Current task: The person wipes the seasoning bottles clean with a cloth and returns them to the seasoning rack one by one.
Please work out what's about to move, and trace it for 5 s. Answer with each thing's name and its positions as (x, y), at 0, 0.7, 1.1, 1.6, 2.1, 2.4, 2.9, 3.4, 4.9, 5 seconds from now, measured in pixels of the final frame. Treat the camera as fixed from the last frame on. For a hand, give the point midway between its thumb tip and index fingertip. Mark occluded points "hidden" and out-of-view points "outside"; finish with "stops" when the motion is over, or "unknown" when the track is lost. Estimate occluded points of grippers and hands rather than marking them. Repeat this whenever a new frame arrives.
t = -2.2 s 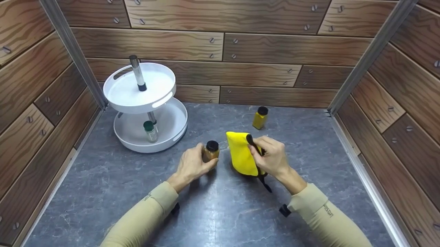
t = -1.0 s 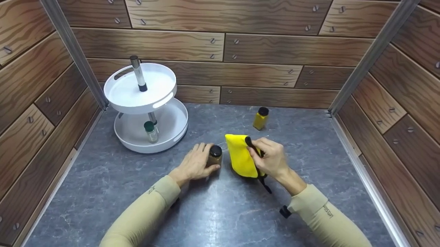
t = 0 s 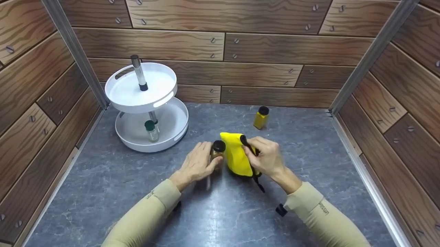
tan spice bottle with black cap: (218, 152) (221, 148) (218, 145) (222, 149) (219, 145) (218, 143) (223, 150) (219, 144) (208, 149) (208, 150)
yellow cloth with black trim: (238, 155) (232, 156) (230, 168) (234, 152) (231, 166) (230, 166) (236, 154) (233, 167) (243, 154) (243, 154)
left hand: (224, 156) (229, 149) (227, 147) (230, 150) (228, 146) (227, 145) (232, 150) (228, 146) (215, 154) (215, 155)
right hand: (249, 148) (239, 150) (238, 159) (239, 146) (238, 159) (237, 158) (241, 146) (240, 161) (254, 146) (254, 146)

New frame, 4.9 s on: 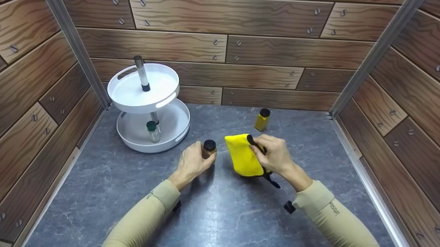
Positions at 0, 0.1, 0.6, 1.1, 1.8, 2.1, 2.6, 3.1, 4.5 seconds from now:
tan spice bottle with black cap: (209, 150) (209, 151) (209, 155) (209, 157) (210, 156) (212, 154) (226, 149) (227, 147) (228, 145)
left hand: (216, 155) (217, 156) (218, 159) (218, 156) (219, 159) (220, 156) (233, 153) (234, 151) (236, 147)
right hand: (255, 148) (255, 147) (255, 148) (255, 149) (255, 148) (255, 146) (249, 145) (245, 144) (246, 149)

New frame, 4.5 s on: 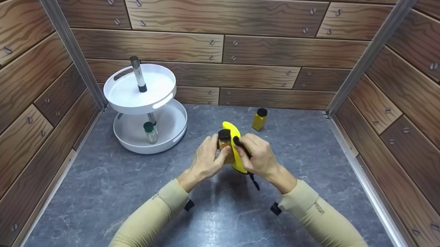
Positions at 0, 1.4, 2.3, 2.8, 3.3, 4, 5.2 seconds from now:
tan spice bottle with black cap: (225, 145) (229, 146) (219, 145) (209, 138) (187, 127) (179, 122) (139, 82)
yellow cloth with black trim: (236, 150) (240, 167) (258, 160) (270, 160) (288, 164) (289, 168) (285, 158)
left hand: (234, 147) (238, 147) (227, 146) (217, 141) (196, 129) (187, 125) (148, 86)
right hand: (243, 148) (249, 158) (272, 152) (286, 151) (309, 154) (309, 162) (177, 108)

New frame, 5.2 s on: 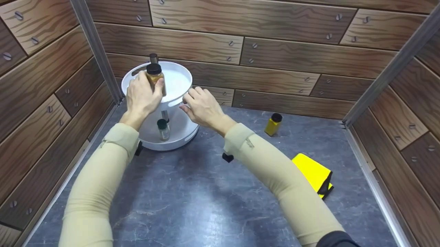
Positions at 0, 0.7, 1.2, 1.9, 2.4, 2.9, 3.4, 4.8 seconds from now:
tan spice bottle with black cap: (156, 79) (156, 83) (154, 83) (153, 85) stops
left hand: (165, 84) (163, 88) (162, 90) (159, 86) (181, 84) (212, 96) (236, 110) (272, 133)
right hand: (191, 108) (180, 104) (175, 106) (175, 107) (200, 109) (241, 127) (281, 139) (325, 175)

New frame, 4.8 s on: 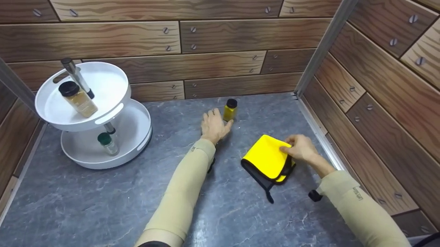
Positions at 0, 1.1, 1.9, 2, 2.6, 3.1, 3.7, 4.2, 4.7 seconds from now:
yellow spice bottle with black cap: (230, 110) (231, 109) (220, 135) (215, 138) (202, 157) (203, 160) (205, 165) (200, 163) (200, 163)
yellow cloth with black trim: (268, 160) (266, 156) (269, 159) (266, 160) (234, 173) (218, 189) (204, 182) (203, 175) (202, 174)
left hand: (231, 120) (234, 116) (226, 137) (222, 141) (207, 160) (208, 163) (210, 165) (206, 165) (206, 165)
right hand: (287, 150) (286, 155) (274, 146) (271, 145) (242, 144) (224, 151) (224, 154) (223, 158) (219, 152)

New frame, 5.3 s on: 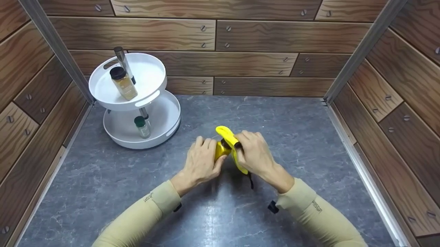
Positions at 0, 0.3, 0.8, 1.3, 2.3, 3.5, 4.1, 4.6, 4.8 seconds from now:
yellow spice bottle with black cap: (222, 150) (226, 149) (221, 137) (221, 133) (224, 132) (226, 136) (218, 136) (210, 142) (206, 144)
yellow cloth with black trim: (232, 145) (237, 150) (233, 143) (232, 148) (235, 152) (236, 155) (235, 154) (238, 147) (237, 147)
left hand: (227, 155) (230, 152) (227, 140) (228, 134) (231, 133) (231, 136) (224, 138) (216, 148) (214, 150)
right hand: (242, 146) (244, 139) (243, 137) (243, 146) (246, 151) (246, 149) (248, 148) (253, 143) (253, 142)

